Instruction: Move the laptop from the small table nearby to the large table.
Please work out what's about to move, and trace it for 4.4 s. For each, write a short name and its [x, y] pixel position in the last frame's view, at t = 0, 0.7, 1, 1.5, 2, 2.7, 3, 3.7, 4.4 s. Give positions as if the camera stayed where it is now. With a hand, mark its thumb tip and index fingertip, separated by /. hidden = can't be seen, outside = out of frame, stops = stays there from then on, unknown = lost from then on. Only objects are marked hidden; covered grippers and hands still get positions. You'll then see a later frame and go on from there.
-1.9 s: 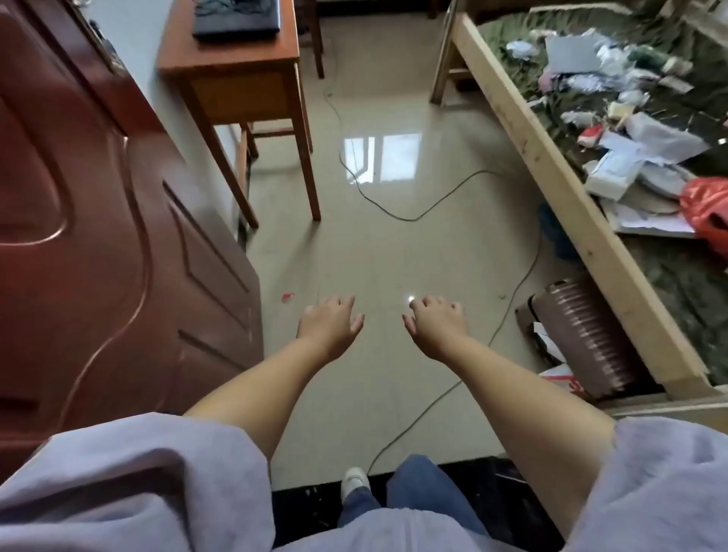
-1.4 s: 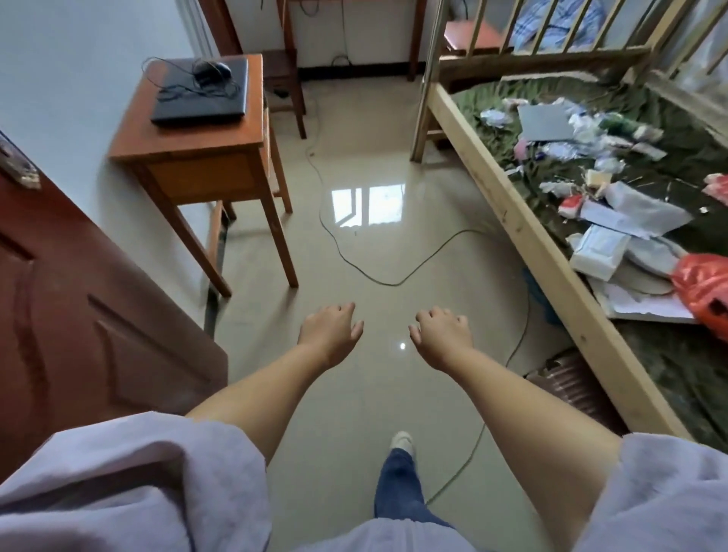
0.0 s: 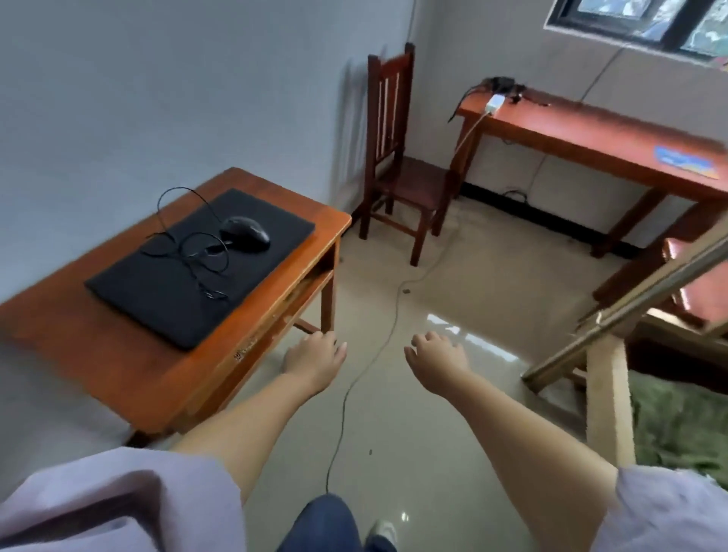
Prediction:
black laptop: [202, 267] [202, 267] [224, 261] [223, 267] [236, 250] [432, 211] [513, 201] [568, 165] [605, 138]
black wired mouse: [245, 233] [245, 233] [245, 233] [245, 233] [265, 227] [462, 216] [542, 211] [592, 179] [624, 147]
mouse cable with USB plug: [214, 295] [214, 295] [214, 295] [214, 295] [232, 271] [428, 221] [506, 210] [565, 175] [598, 144]
left hand: [344, 340]/[334, 351] [174, 240]/[177, 258] [110, 302]/[104, 313] [118, 308]/[123, 335] [129, 263]/[132, 298] [374, 171]/[361, 190] [459, 159]/[442, 176] [533, 128]/[515, 141] [565, 115]/[550, 127]
right hand: [409, 346]/[416, 344] [269, 210]/[276, 216] [264, 205]/[271, 207] [256, 205]/[273, 212] [278, 192]/[296, 205] [503, 199]/[507, 220] [591, 194]/[593, 217] [638, 171]/[636, 192] [661, 133]/[660, 150]

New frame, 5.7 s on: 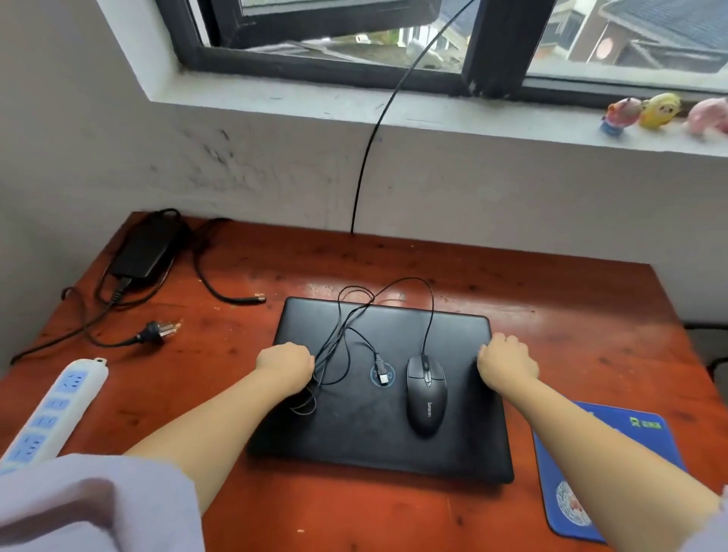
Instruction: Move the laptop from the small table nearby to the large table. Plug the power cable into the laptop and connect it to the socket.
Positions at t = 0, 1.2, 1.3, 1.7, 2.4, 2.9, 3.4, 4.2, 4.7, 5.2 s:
black laptop: [383, 385] [370, 371] [370, 371] [377, 371] [384, 373] [388, 376] [391, 377] [406, 390] [392, 382] [392, 382]
black charger cable with barrel connector: [246, 300] [253, 305] [252, 300] [260, 286] [271, 268] [271, 272] [269, 266] [269, 287] [267, 298] [250, 302]
left hand: [305, 353]/[295, 364] [257, 308]/[259, 303] [256, 304]/[260, 301] [267, 288]/[273, 287] [279, 274]/[288, 272] [284, 279]/[291, 279] [284, 271]/[289, 271] [288, 299]/[288, 298] [285, 302]/[285, 302] [199, 336]/[205, 328]
right hand: [488, 347]/[499, 346] [286, 292]/[305, 305] [288, 287]/[305, 307] [299, 273]/[311, 296] [312, 249]/[326, 270] [310, 249]/[324, 272] [310, 250]/[322, 271] [301, 274]/[312, 296] [306, 288]/[312, 297] [223, 300]/[219, 300]

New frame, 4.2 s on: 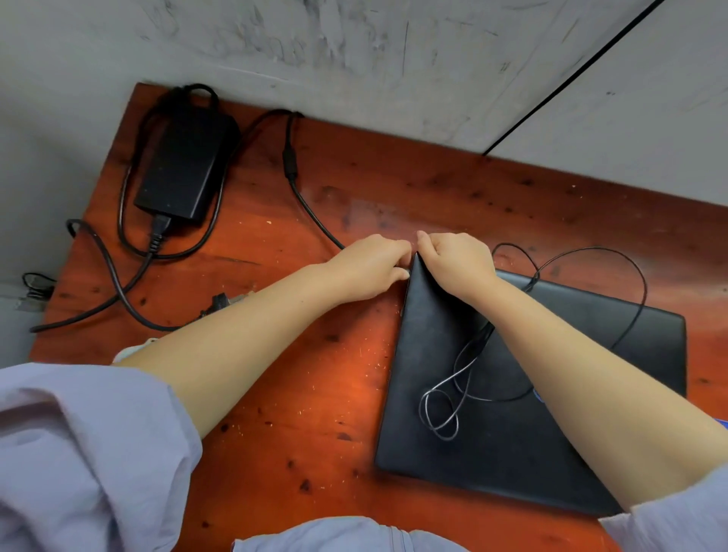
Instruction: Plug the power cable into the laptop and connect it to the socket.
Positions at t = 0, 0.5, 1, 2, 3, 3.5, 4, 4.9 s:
black laptop: [535, 385] [506, 359] stops
black charger cable with barrel connector: [396, 264] [391, 277] [389, 281] [384, 290] stops
black power cord with three-pin plug: [218, 304] [218, 304] [218, 304] [117, 367] [118, 368] [121, 372] stops
left hand: [407, 271]/[403, 266] [399, 271]/[394, 268] [298, 333]/[300, 314] [159, 405]/[106, 379] stops
right hand: [422, 228]/[434, 263] [426, 250]/[432, 262] [327, 279]/[314, 272] [119, 365]/[104, 359] [115, 365]/[104, 361] [114, 368]/[105, 360] [114, 374]/[112, 357] [117, 379]/[111, 361]

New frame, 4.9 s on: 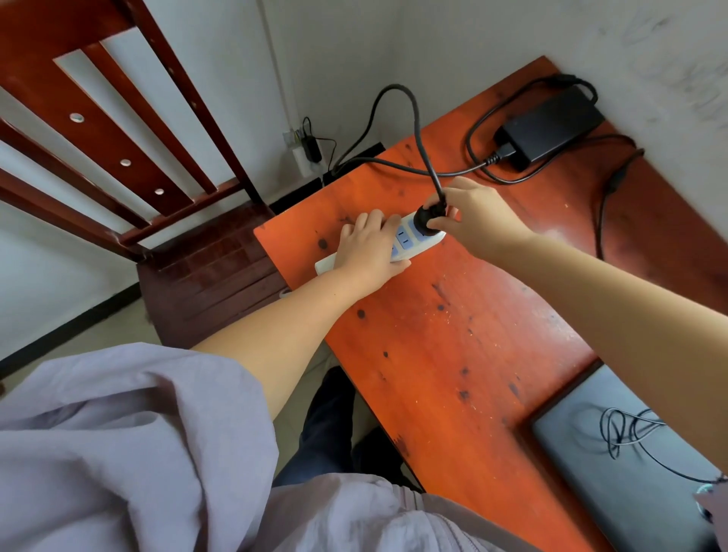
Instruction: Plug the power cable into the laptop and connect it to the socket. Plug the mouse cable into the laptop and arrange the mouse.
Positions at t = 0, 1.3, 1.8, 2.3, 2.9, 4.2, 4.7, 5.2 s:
mouse cable with USB plug: hidden hidden hidden [720, 509] [720, 509] outside outside outside
left hand: [408, 256]/[394, 211] [406, 255]/[396, 212] [405, 257]/[392, 212] [555, 335]/[557, 306] [709, 515]/outside outside outside outside
right hand: [432, 218]/[431, 204] [429, 220]/[427, 209] [447, 242]/[448, 201] [597, 378]/[597, 349] outside outside outside outside

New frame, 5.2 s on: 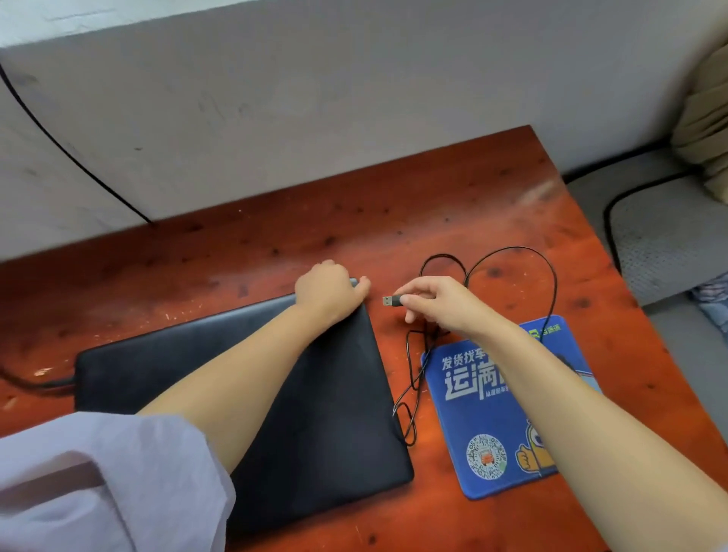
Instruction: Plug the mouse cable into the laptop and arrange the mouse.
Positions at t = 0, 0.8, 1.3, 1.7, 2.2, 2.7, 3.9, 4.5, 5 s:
black laptop: [250, 404] [249, 420] [250, 422] [249, 421] [246, 421] [247, 418] stops
mouse cable with USB plug: [396, 300] [357, 299] [359, 300] [365, 296] [359, 293] [362, 292] [377, 314] stops
left hand: [363, 274]/[341, 292] [326, 251]/[307, 270] [330, 252]/[312, 272] [330, 252]/[316, 275] [327, 248]/[315, 272] [328, 250]/[314, 271] [351, 276]/[342, 292] [355, 328]/[349, 315] outside
right hand: [401, 296]/[392, 297] [359, 289]/[353, 305] [355, 285]/[390, 309] [352, 307]/[345, 293] [346, 306]/[353, 294] [354, 300]/[353, 299] [443, 345]/[440, 339] [477, 356]/[468, 342] outside

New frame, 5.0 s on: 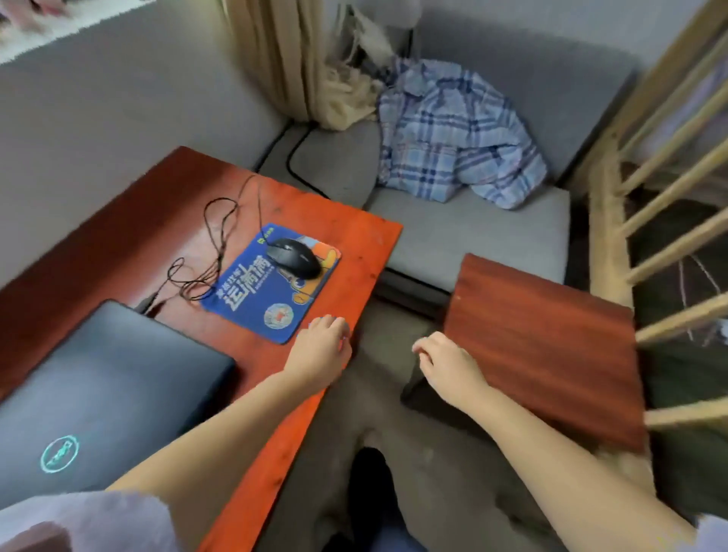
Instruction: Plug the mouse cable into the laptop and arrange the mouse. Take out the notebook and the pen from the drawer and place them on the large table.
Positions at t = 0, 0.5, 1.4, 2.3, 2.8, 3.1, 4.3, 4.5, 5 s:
wooden drawer with red front: hidden [525, 416] [512, 416] [507, 443] [496, 445] [505, 444] stops
gray ring-bound notebook: hidden hidden hidden [500, 426] [500, 426] [500, 426] [522, 452] [508, 472] [453, 521]
black pen: hidden hidden hidden [482, 446] [482, 446] [482, 446] [550, 505] [600, 517] [544, 530]
left hand: [345, 336]/[345, 332] [452, 397]/[448, 400] [440, 392]/[435, 371] [442, 437]/[435, 433] [435, 450]/[440, 449] [459, 468]/[463, 480] [499, 443]/[491, 428] [483, 461]/[484, 447] [443, 514]/[451, 509]
right hand: [422, 351]/[412, 347] [564, 463]/[551, 459] [586, 447]/[609, 444] [549, 485]/[546, 483] [536, 493]/[529, 492] [515, 478]/[506, 480] [543, 507]/[551, 507] [590, 508]/[577, 519] [525, 519]/[529, 512]

